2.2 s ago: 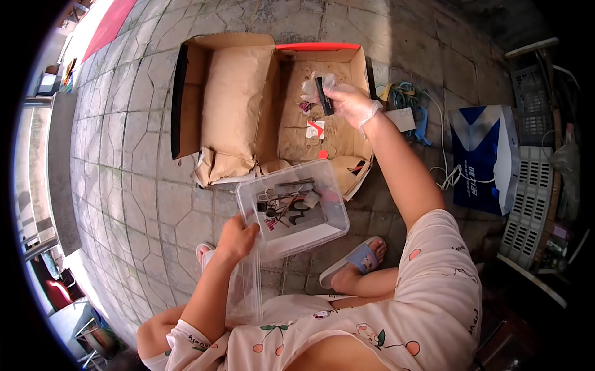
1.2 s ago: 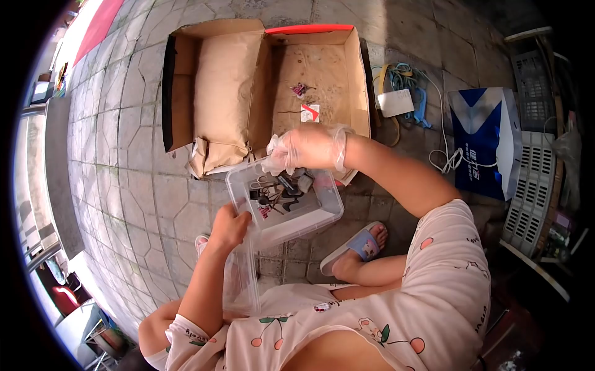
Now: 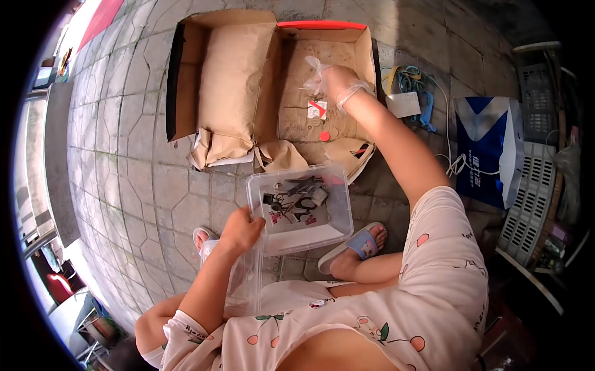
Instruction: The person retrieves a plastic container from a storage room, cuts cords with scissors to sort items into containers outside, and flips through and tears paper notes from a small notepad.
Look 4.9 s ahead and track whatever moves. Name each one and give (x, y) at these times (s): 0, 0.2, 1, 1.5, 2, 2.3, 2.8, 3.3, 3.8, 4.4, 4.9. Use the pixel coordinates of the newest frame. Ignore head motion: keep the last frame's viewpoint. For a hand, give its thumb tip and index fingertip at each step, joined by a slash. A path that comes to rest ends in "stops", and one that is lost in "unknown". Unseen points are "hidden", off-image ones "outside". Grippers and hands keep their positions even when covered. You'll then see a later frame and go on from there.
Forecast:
clear plastic container: (300, 210) (304, 217) (336, 225) (329, 228) stops
clear plastic lid: (236, 279) (239, 283) (253, 263) (243, 263) (167, 265) (174, 266) (189, 268) (216, 229) (241, 232) (265, 205) (265, 205)
tangled bundle of colored cords: (405, 81) (405, 81) (405, 81) (405, 81) (405, 81) (405, 81) (405, 81) (405, 81) (425, 99) (347, 162) (333, 180)
dark metal hook: hidden hidden hidden hidden hidden hidden hidden hidden (416, 90) (313, 160) (320, 159)
left hand: (261, 220)/(258, 212) (265, 227)/(261, 220) (302, 227)/(296, 217) (278, 205)/(269, 197) (83, 212)/(90, 193) (93, 197)/(106, 184) (106, 189)/(126, 180) (168, 164)/(182, 171) (208, 148)/(215, 161) (315, 195)/(305, 175) (269, 160)/(279, 158)
right hand: (315, 73)/(311, 80) (316, 85)/(318, 84) (356, 182)/(348, 172) (337, 84)/(335, 83) (323, 91)/(323, 89) (317, 127)/(315, 122) (386, 115)/(388, 111) (418, 98)/(422, 102) (428, 117)/(414, 120) (338, 185)/(328, 199) (350, 171)/(338, 191)

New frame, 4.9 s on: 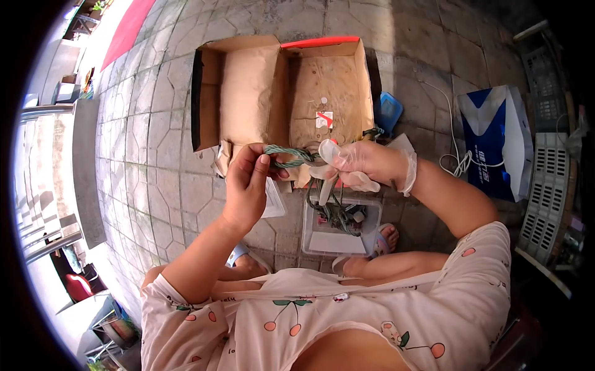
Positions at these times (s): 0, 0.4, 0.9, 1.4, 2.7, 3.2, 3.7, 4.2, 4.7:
tangled bundle of colored cords: (321, 172) (306, 172) (311, 146) (307, 154) (307, 165) (318, 175) (313, 173) (313, 171) (312, 166)
dark metal hook: (307, 153) (283, 169) (291, 145) (253, 192) (254, 210) (282, 221) (283, 210) (286, 210) (282, 203)
black-handled scissors: hidden hidden hidden hidden (335, 220) (327, 226) (315, 230) (315, 230) (318, 221)
left hand: (265, 155)/(274, 154) (271, 169)/(277, 161) (279, 159)/(267, 149) (248, 169)/(254, 162) (274, 188)/(270, 183) (305, 215)/(302, 202) (303, 210)/(299, 203) (304, 211)/(306, 199) (301, 211)/(300, 193)
right hand: (332, 162)/(327, 181) (329, 169)/(324, 186) (342, 152)/(340, 165) (328, 207)/(324, 196) (351, 232)/(352, 228) (337, 230)/(335, 231) (329, 234)/(326, 243) (325, 231)/(312, 252) (323, 223)/(332, 245)

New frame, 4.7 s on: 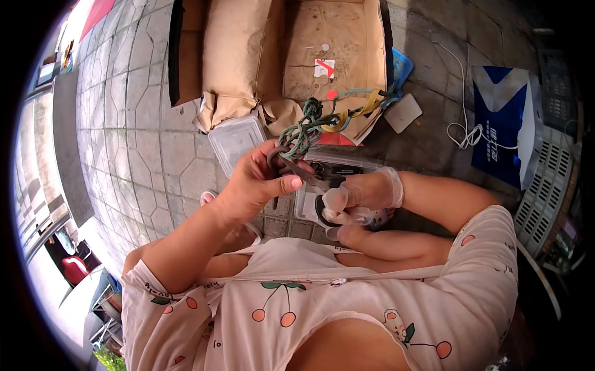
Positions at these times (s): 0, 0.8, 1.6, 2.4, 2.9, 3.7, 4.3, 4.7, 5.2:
tangled bundle of colored cords: (316, 122) (317, 124) (319, 131) (327, 131) (329, 139) (316, 131) (312, 128) (314, 129) (318, 136)
dark metal hook: (275, 170) (279, 167) (283, 176) (288, 193) (293, 211) (293, 205) (266, 176) (272, 174) (279, 182)
black-handled scissors: (321, 192) (318, 163) (319, 160) (320, 168) (324, 180) (323, 166) (323, 176) (312, 179) (313, 186)
left hand: (301, 181)/(299, 156) (304, 182)/(296, 159) (303, 189)/(294, 172) (315, 209)/(307, 198) (321, 238)/(308, 222) (294, 205)/(298, 197) (274, 179)/(274, 170) (276, 180)/(280, 171) (281, 185)/(288, 174)
right hand: (328, 197)/(337, 221) (324, 182)/(320, 188) (320, 185)/(318, 184) (323, 198)/(321, 198) (336, 218)/(336, 206) (322, 197)/(312, 184) (337, 186)/(332, 174) (320, 199)/(307, 174) (314, 217)/(302, 202)

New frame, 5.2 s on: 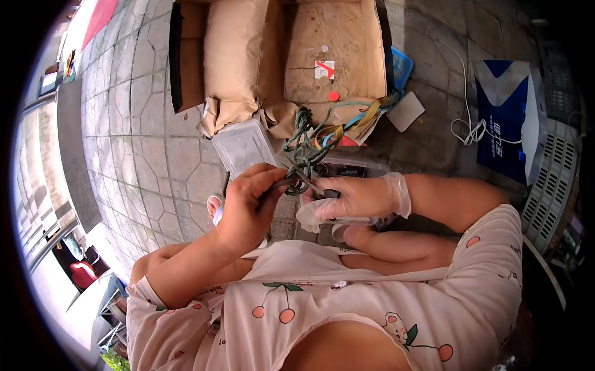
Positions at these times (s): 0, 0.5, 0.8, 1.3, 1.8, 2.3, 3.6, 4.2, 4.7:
tangled bundle of colored cords: (316, 137) (316, 137) (312, 142) (305, 141) (308, 137) (342, 169) (328, 131) (309, 137) (315, 145)
dark metal hook: (279, 185) (275, 179) (274, 190) (235, 185) (246, 170) (263, 196) (266, 163) (266, 174) (281, 196)
black-handled scissors: (313, 187) (311, 188) (306, 193) (306, 186) (312, 178) (336, 201) (295, 166) (286, 176) (298, 191)
left hand: (281, 187)/(288, 176) (285, 181)/(286, 184) (293, 192)/(276, 192) (283, 186)/(273, 179) (284, 182)/(276, 171) (302, 199)/(290, 196) (305, 203)/(276, 141) (287, 194)/(269, 161) (295, 213)/(281, 180)
right hand: (314, 218)/(303, 204) (310, 207)/(308, 199) (306, 211)/(303, 203) (297, 198)/(300, 206) (304, 198)/(304, 184) (317, 204)/(307, 203) (295, 167)/(280, 170) (282, 193)/(299, 192) (294, 214)/(315, 214)

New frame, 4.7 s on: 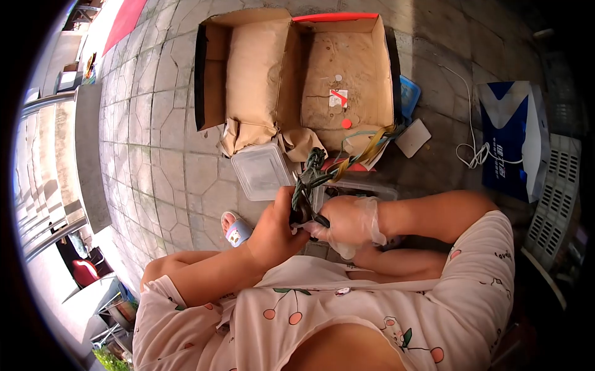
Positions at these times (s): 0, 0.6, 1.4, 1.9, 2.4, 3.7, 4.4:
tangled bundle of colored cords: (328, 169) (335, 174) (329, 167) (331, 164) (336, 169) (338, 173) (341, 177)
dark metal hook: (297, 213) (291, 221) (287, 201) (288, 201) (296, 212) (291, 214) (294, 218)
black-handled scissors: (311, 210) (322, 217) (302, 202) (303, 200) (314, 210) (317, 216) (320, 217)
left hand: (307, 229)/(297, 199) (299, 234)/(296, 211) (290, 198)/(291, 203) (288, 193)/(292, 203) (297, 202)/(302, 217) (302, 205)/(299, 223) (307, 213)/(300, 228)
right hand: (307, 230)/(326, 231) (325, 238)/(339, 239) (311, 219)/(301, 218) (301, 224)/(289, 225) (318, 227)/(317, 232) (314, 231)/(313, 227) (318, 228)/(318, 233)

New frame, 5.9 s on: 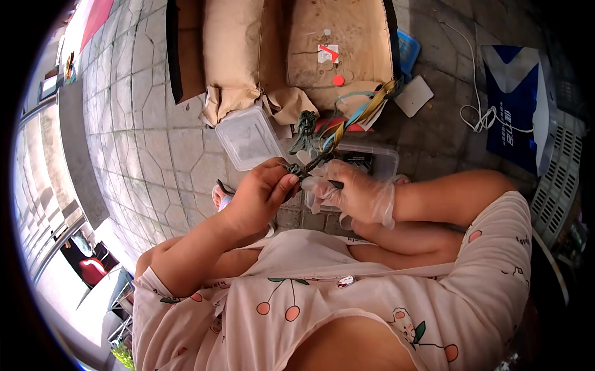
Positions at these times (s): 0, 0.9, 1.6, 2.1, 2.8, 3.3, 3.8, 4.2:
tangled bundle of colored cords: (327, 134) (328, 137) (331, 135) (331, 134) (333, 136) (333, 138) (322, 136) (345, 123)
dark metal hook: (277, 190) (274, 180) (280, 185) (284, 198) (264, 196) (260, 195) (284, 176) (253, 152)
black-handled scissors: (321, 181) (321, 172) (299, 176) (308, 187) (311, 184) (310, 186) (331, 96) (361, 85)
left hand: (296, 178)/(289, 193) (289, 169)/(283, 184) (309, 199)/(299, 165) (293, 207)/(288, 183) (294, 197)/(285, 194) (288, 198)/(283, 194) (294, 175)/(301, 168) (246, 132)/(256, 121)
right hand: (318, 191)/(316, 187) (319, 179)/(333, 183) (303, 196)/(320, 202) (319, 208)/(330, 205) (312, 194)/(315, 199) (309, 191)/(319, 209) (320, 107)/(315, 101) (358, 86)/(365, 117)

